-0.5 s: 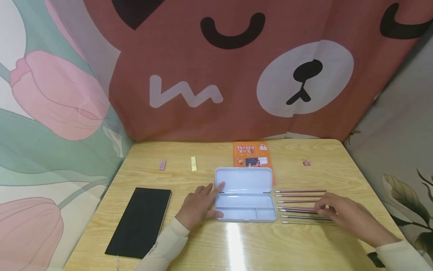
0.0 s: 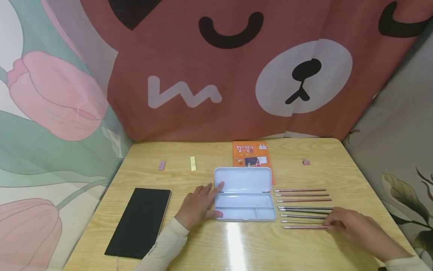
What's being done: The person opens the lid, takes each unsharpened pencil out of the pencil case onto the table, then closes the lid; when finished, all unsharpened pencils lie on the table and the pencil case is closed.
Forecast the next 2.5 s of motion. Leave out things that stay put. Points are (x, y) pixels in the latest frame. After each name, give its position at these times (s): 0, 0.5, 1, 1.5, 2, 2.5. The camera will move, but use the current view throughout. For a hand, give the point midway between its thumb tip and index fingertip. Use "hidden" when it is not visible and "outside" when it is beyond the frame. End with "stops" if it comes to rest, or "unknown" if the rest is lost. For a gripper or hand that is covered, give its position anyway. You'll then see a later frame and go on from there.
left hand: (223, 201) (223, 200) (223, 195) (222, 188) (224, 190) (233, 194)
right hand: (330, 230) (327, 229) (309, 207) (275, 188) (263, 190) (260, 196)

